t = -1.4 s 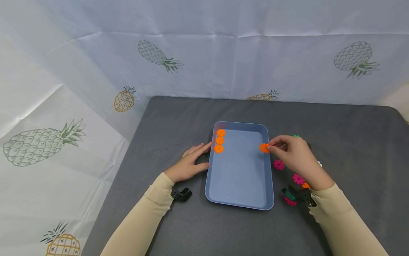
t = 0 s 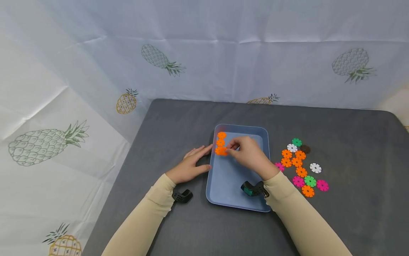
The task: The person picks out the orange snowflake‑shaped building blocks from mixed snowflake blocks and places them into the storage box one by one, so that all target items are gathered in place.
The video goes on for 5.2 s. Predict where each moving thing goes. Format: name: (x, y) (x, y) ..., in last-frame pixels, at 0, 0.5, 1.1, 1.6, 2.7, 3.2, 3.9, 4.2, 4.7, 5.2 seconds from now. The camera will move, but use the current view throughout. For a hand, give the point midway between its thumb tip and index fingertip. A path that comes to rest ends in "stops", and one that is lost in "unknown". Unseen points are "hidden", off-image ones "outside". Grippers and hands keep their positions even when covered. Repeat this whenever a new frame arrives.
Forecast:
orange snowflake block: (224, 152) (219, 155) (219, 161) stops
right hand: (227, 152) (223, 155) (223, 160) (222, 160) (223, 160) (223, 160) (224, 157) (224, 155) (236, 154) (255, 156)

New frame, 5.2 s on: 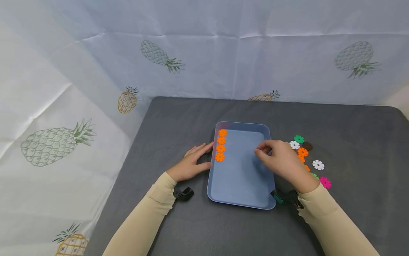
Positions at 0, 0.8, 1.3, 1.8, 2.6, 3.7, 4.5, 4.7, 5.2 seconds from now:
orange snowflake block: (288, 160) (288, 160) (287, 158) (287, 159) (286, 160) (267, 150) (239, 151) (232, 153) (221, 161)
right hand: (257, 153) (290, 158) (291, 161) (292, 163) (292, 160) (272, 150) (243, 152) (235, 155) (225, 163)

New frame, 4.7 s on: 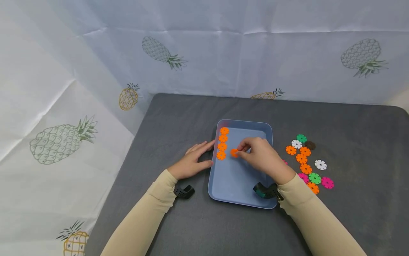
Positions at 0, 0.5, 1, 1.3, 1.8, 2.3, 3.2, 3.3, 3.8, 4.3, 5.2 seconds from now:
orange snowflake block: (235, 153) (224, 161) (221, 164) stops
right hand: (238, 155) (228, 162) (226, 166) (225, 168) (225, 168) (226, 167) (225, 165) (225, 164) (229, 160) (243, 155) (285, 146)

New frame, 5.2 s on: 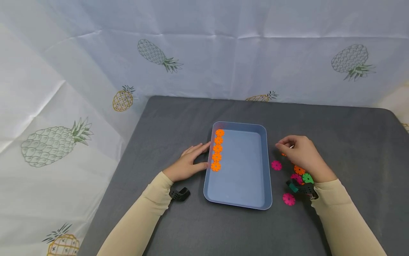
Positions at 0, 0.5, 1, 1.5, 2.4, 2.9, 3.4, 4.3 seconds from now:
orange snowflake block: (284, 154) (284, 151) (284, 152) (284, 155) (277, 147) (264, 150) (245, 162) (222, 174)
right hand: (278, 147) (286, 149) (285, 152) (287, 153) (281, 149) (268, 154) (251, 164) (227, 176)

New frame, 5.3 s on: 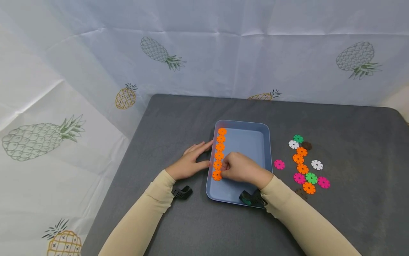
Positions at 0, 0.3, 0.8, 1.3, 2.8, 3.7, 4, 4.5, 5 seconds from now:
right hand: (226, 177) (226, 176) (226, 177) (226, 176) (253, 161) (297, 159) (302, 162) (304, 164) (303, 160)

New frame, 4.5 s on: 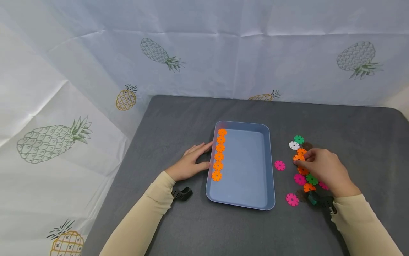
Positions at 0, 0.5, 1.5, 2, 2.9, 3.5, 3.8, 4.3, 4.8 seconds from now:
orange snowflake block: (298, 159) (294, 159) (274, 150) (255, 157) (225, 173) (213, 184) (215, 189) stops
right hand: (302, 164) (301, 161) (280, 152) (261, 158) (230, 176) (218, 186) (219, 190) stops

